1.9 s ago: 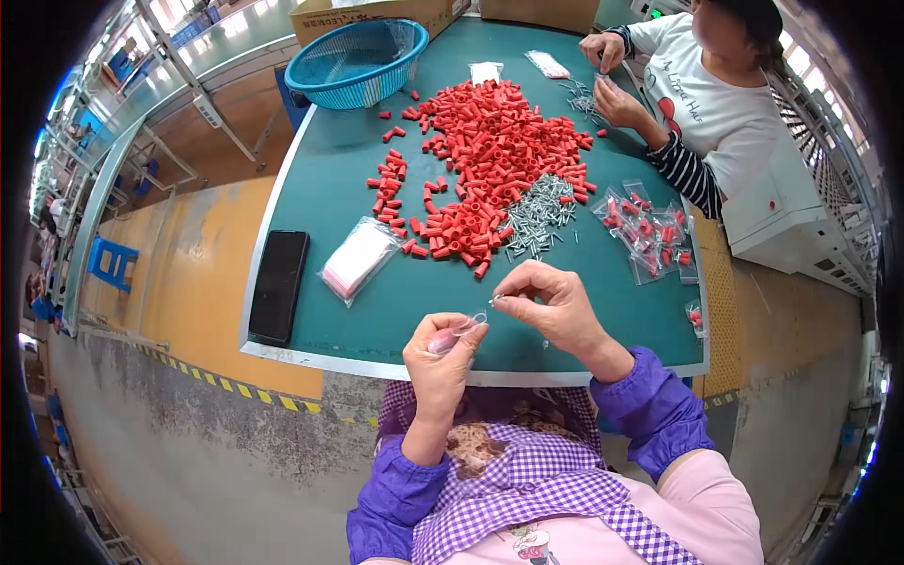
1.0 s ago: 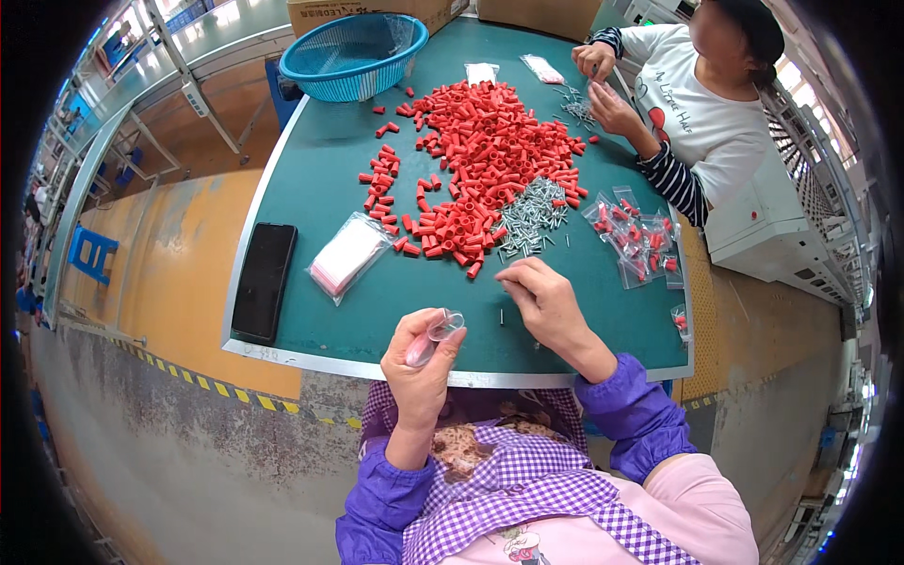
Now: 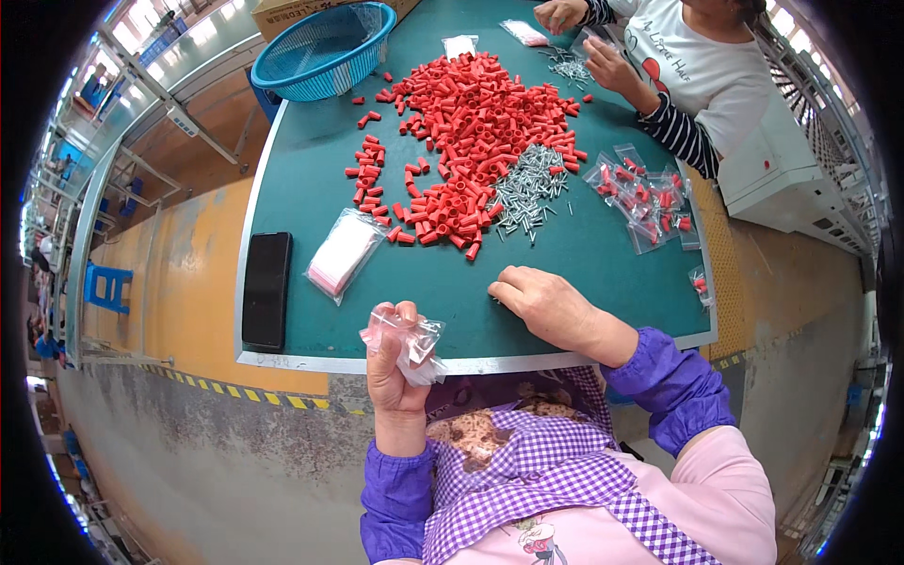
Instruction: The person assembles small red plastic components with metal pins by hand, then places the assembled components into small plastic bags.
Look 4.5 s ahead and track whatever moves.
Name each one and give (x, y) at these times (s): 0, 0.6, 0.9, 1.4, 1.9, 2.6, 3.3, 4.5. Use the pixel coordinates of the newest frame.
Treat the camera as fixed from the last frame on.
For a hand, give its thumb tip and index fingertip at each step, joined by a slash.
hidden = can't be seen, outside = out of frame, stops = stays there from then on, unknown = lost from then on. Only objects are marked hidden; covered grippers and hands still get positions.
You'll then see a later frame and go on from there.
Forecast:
bundle of empty zip bags: (415, 362) (412, 335) (428, 335) (424, 332) (418, 327) (427, 324) (424, 333) (465, 343)
small clear zip bag: (404, 335) (435, 317) (448, 320) (447, 311) (441, 306) (439, 306) (476, 301) (595, 223)
small metal pin: (494, 298) (495, 259) hidden hidden hidden hidden hidden hidden
red plastic caps: hidden hidden hidden hidden (464, 246) (471, 272) (480, 303) (596, 227)
left hand: (388, 337)/(389, 305) (449, 321)/(428, 300) (468, 320)/(454, 300) (463, 317)/(448, 298) (458, 310)/(442, 292) (462, 307)/(449, 289) (454, 306)/(450, 295) (458, 304)/(460, 282)
right hand: (514, 300)/(500, 288) (503, 270)/(499, 257) (459, 314)/(452, 300) (458, 260)/(468, 247) (474, 253)/(476, 243) (447, 305)/(442, 286) (482, 279)/(476, 281) (602, 216)/(603, 208)

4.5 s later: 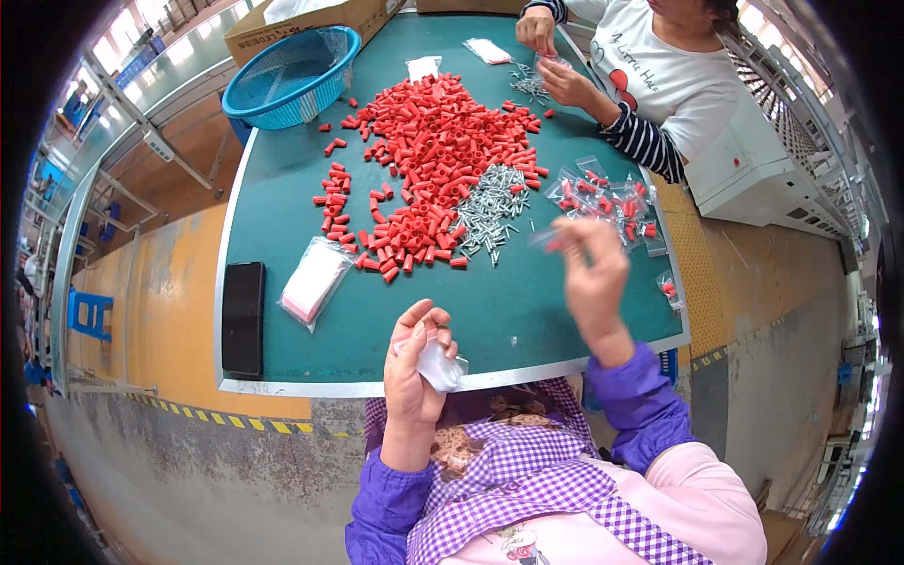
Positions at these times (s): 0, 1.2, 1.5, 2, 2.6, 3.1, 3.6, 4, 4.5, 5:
bundle of empty zip bags: (435, 363) (415, 353) (416, 356) (423, 355) (427, 351) (418, 350) (410, 345) (417, 345) (428, 346) (410, 351)
small clear zip bag: hidden (454, 350) (458, 345) (456, 347) (448, 330) (440, 332) (428, 328) (426, 333) (436, 332) (449, 334)
small metal pins: hidden hidden hidden (497, 254) (459, 312) hidden hidden hidden hidden hidden
red plastic caps: hidden hidden hidden (458, 262) (458, 262) (454, 260) (432, 315) (425, 331) (440, 335) (453, 338)
left hand: (426, 326)/(427, 305) (438, 327)/(441, 321) (443, 328)/(444, 326) (454, 335)/(448, 326) (464, 332)/(451, 326) (458, 331)/(443, 321) (446, 328)/(432, 319) (445, 332)/(435, 318) (452, 331)/(438, 310) (443, 331)/(425, 308)
right hand: (562, 232)/(563, 224) (453, 335)/(452, 331) (490, 263)/(505, 266) (505, 256)/(509, 254) (467, 318)/(467, 308) (454, 267)/(451, 249) (462, 317)/(453, 306) (449, 335)/(440, 328) (445, 325)/(451, 316) (456, 313)/(451, 315)

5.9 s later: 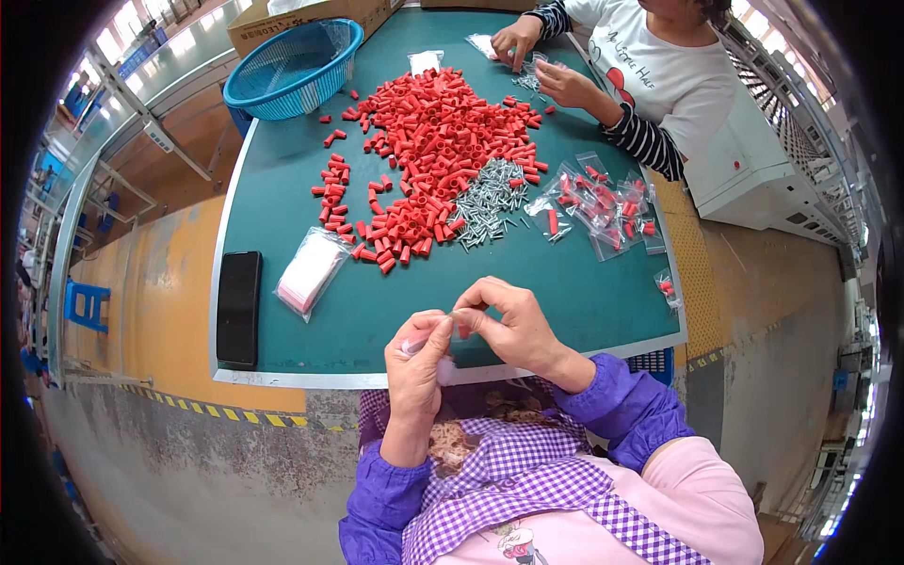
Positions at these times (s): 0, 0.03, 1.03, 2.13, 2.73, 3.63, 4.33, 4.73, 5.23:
bundle of empty zip bags: (420, 350) (421, 349) (400, 344) (404, 350) (411, 351) (418, 346) (415, 341) (413, 337) (412, 331)
small clear zip bag: hidden hidden (445, 331) (453, 347) (453, 343) (442, 329) (439, 322) (435, 319) (429, 316)
red plastic caps: hidden hidden hidden hidden hidden hidden hidden (447, 228) (431, 294)
left hand: (446, 324)/(440, 311) (442, 322)/(436, 307) (369, 309)/(366, 286) (441, 324)/(436, 331) (448, 330)/(441, 326) (458, 326)/(444, 322) (453, 324)/(437, 315) unknown
right hand: (459, 319)/(462, 316) (469, 307)/(471, 305) (463, 318)/(457, 334) (497, 251)/(492, 243) (491, 236)/(491, 233) (469, 299)/(466, 290) (468, 246)/(461, 236) (460, 234)/(449, 222) (437, 290)/(431, 279)

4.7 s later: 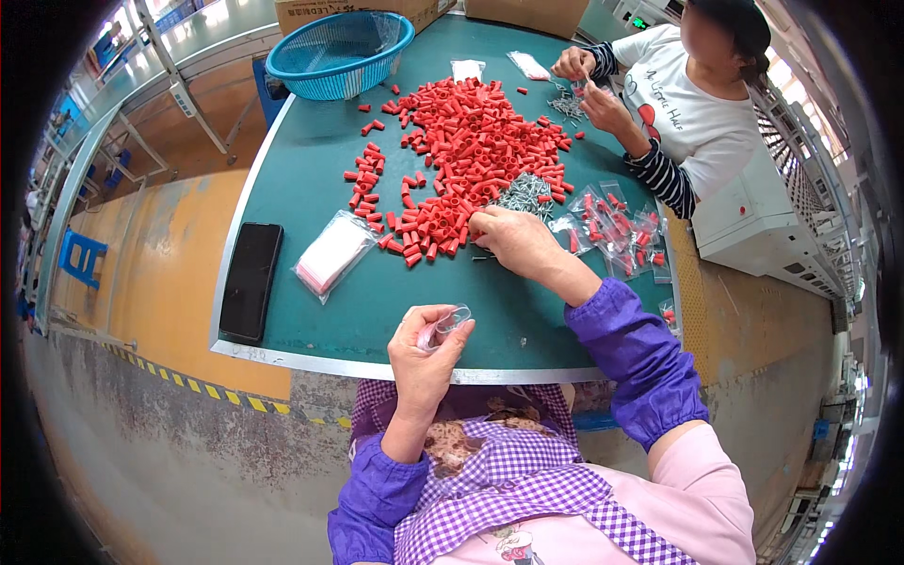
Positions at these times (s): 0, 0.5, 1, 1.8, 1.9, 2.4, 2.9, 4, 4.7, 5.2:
bundle of empty zip bags: (430, 333) (428, 327) (430, 332) (413, 340) (414, 341) (420, 343) (437, 352) (440, 359) (421, 344) (424, 347)
small clear zip bag: (453, 318) (448, 314) (449, 315) (465, 309) (464, 310) (461, 320) (557, 262) hidden hidden hidden
red plastic caps: (472, 233) (457, 292) (462, 302) (470, 317) (467, 317) (465, 323) (558, 268) hidden hidden hidden
right hand: (483, 241)/(475, 227) (464, 288)/(459, 277) (463, 321)/(462, 309) (474, 296)/(467, 295) (475, 293)/(468, 292) (466, 303)/(463, 304) (560, 257)/(562, 251) (470, 323)/(467, 322) (536, 252)/(527, 249) (534, 249)/(534, 247)

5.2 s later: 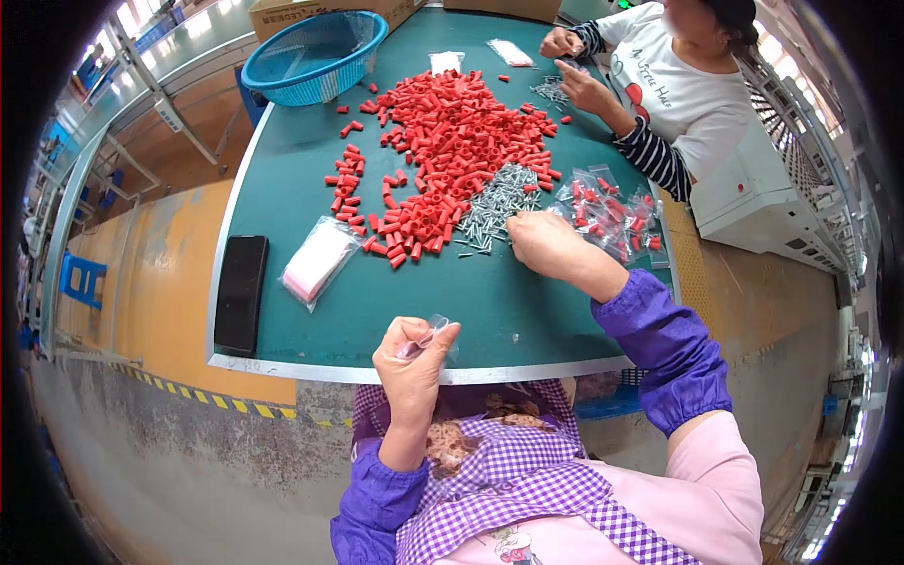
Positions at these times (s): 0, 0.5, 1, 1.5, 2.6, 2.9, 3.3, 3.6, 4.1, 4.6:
bundle of empty zip bags: (411, 350) (415, 339) (407, 342) (390, 340) (393, 334) (399, 331) (393, 338) stops
small clear zip bag: (438, 335) (437, 318) (427, 321) (407, 317) (407, 327) (407, 321) (425, 311) (432, 309) (442, 308) (439, 312)
red plastic caps: hidden hidden hidden (379, 248) (402, 322) (414, 321) (431, 319) (436, 311) (443, 316) (444, 320)
left hand: (451, 329)/(439, 333) (452, 322)/(441, 308) (442, 321)/(431, 312) (423, 317)/(410, 309) (422, 318)/(409, 301) (424, 320)/(409, 294) (425, 319)/(404, 298) (430, 321)/(414, 310) (427, 316)/(420, 310) (419, 314)/(416, 312)
right hand: (521, 241)/(522, 239) (455, 298)/(454, 289) (432, 279)/(422, 265) (406, 263)/(395, 253) (419, 316)/(413, 307) (420, 326)/(412, 317) (423, 295)/(424, 296) (432, 294)/(429, 297) (446, 287)/(441, 290) (444, 289)/(442, 292)

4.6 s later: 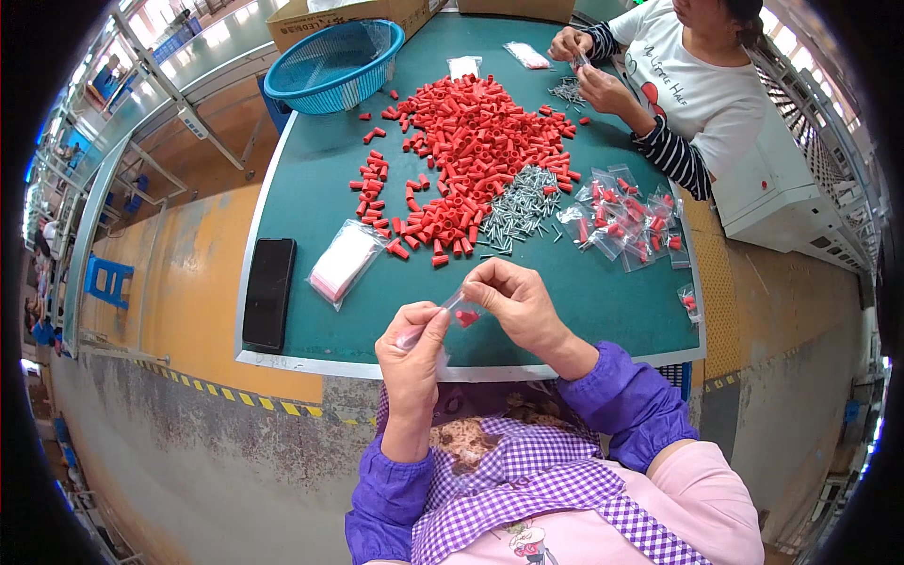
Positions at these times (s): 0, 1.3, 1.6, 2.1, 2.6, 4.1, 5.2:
bundle of empty zip bags: (414, 340) (446, 342) (442, 350) (427, 349) (413, 344) (432, 338) (409, 331)
small clear zip bag: hidden (439, 309) (453, 305) (460, 337) (454, 331) (451, 319) (425, 313)
left hand: (443, 312)/(440, 309) (424, 308)/(428, 281) (413, 312)/(431, 292) (446, 316)/(451, 314) (442, 317)/(438, 324) (466, 320)/(454, 311) (437, 310)/(426, 304)
right hand: (467, 287)/(465, 291) (449, 315)/(450, 315) (468, 297)/(464, 301) (463, 331)/(461, 334) (523, 246)/(516, 234) (453, 273)/(452, 261) (443, 263)/(438, 254)

